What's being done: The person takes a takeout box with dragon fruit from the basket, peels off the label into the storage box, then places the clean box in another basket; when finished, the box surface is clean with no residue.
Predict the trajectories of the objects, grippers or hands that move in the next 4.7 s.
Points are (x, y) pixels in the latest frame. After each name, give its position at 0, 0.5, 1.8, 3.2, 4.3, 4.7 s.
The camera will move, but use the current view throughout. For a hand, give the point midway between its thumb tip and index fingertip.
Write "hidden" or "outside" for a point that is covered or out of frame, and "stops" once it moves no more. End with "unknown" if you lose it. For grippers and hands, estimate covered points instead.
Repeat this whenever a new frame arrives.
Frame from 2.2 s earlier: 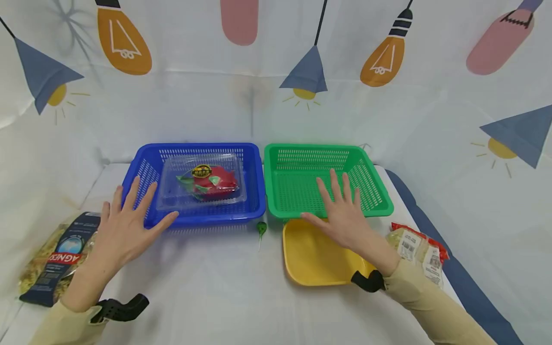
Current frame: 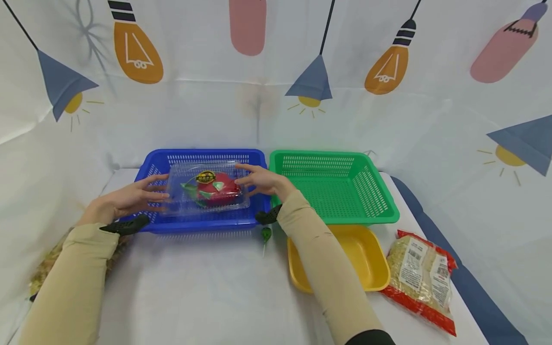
clear plastic takeout box with dragon fruit: (208, 187) (205, 183) (207, 185) (204, 283) (203, 269) (205, 268)
round black and yellow label sticker: (205, 177) (203, 173) (207, 173) (205, 273) (207, 259) (207, 259)
left hand: (163, 186) (159, 180) (157, 174) (158, 263) (169, 250) (169, 250)
right hand: (234, 173) (239, 168) (249, 170) (250, 260) (225, 254) (209, 256)

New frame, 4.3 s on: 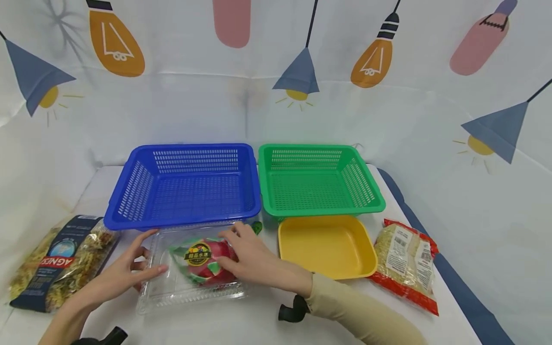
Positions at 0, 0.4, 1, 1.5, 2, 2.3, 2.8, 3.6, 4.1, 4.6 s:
round black and yellow label sticker: (198, 255) (198, 255) (196, 255) (196, 255) (195, 256) (198, 259) (218, 261) (264, 240) (288, 242) (298, 247)
right hand: (216, 250) (200, 252) (198, 251) (199, 251) (198, 253) (202, 254) (221, 255) (265, 245) (291, 243) (303, 251)

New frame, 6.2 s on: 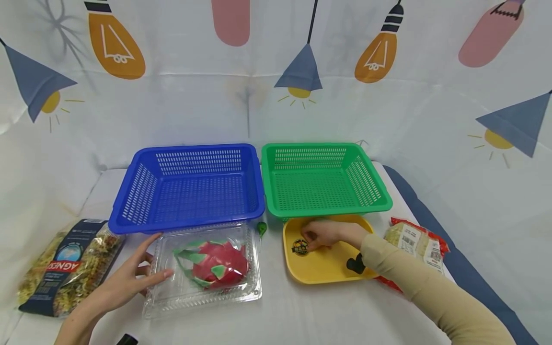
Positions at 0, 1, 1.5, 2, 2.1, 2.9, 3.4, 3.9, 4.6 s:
clear plastic takeout box with dragon fruit: (203, 266) (202, 266) (202, 268) (203, 269) (203, 273) (236, 265) (266, 247) (284, 232) (304, 203)
left hand: (161, 253) (161, 252) (161, 254) (162, 254) (161, 256) (184, 242) (214, 230) (237, 212) (257, 186)
right hand: (312, 251) (260, 246) (243, 240) (243, 244) (243, 247) (284, 232) (312, 216) (328, 204) (345, 181)

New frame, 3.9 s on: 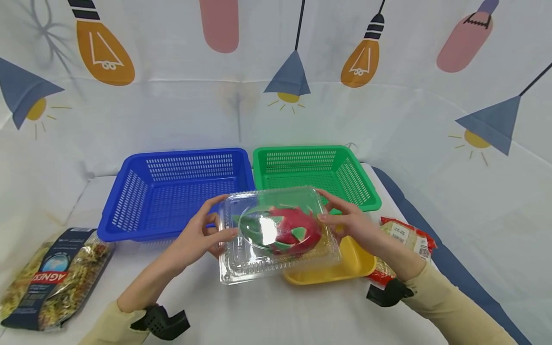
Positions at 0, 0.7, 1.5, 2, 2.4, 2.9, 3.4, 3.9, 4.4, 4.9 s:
clear plastic takeout box with dragon fruit: (277, 233) (296, 204) (305, 180) (309, 179) (310, 183) (312, 189) stops
left hand: (230, 215) (250, 188) (266, 166) (269, 167) (276, 171) (282, 183) (281, 182) (282, 181) (282, 182) (283, 188)
right hand: (319, 204) (335, 182) (341, 161) (341, 160) (341, 167) (342, 176) stops

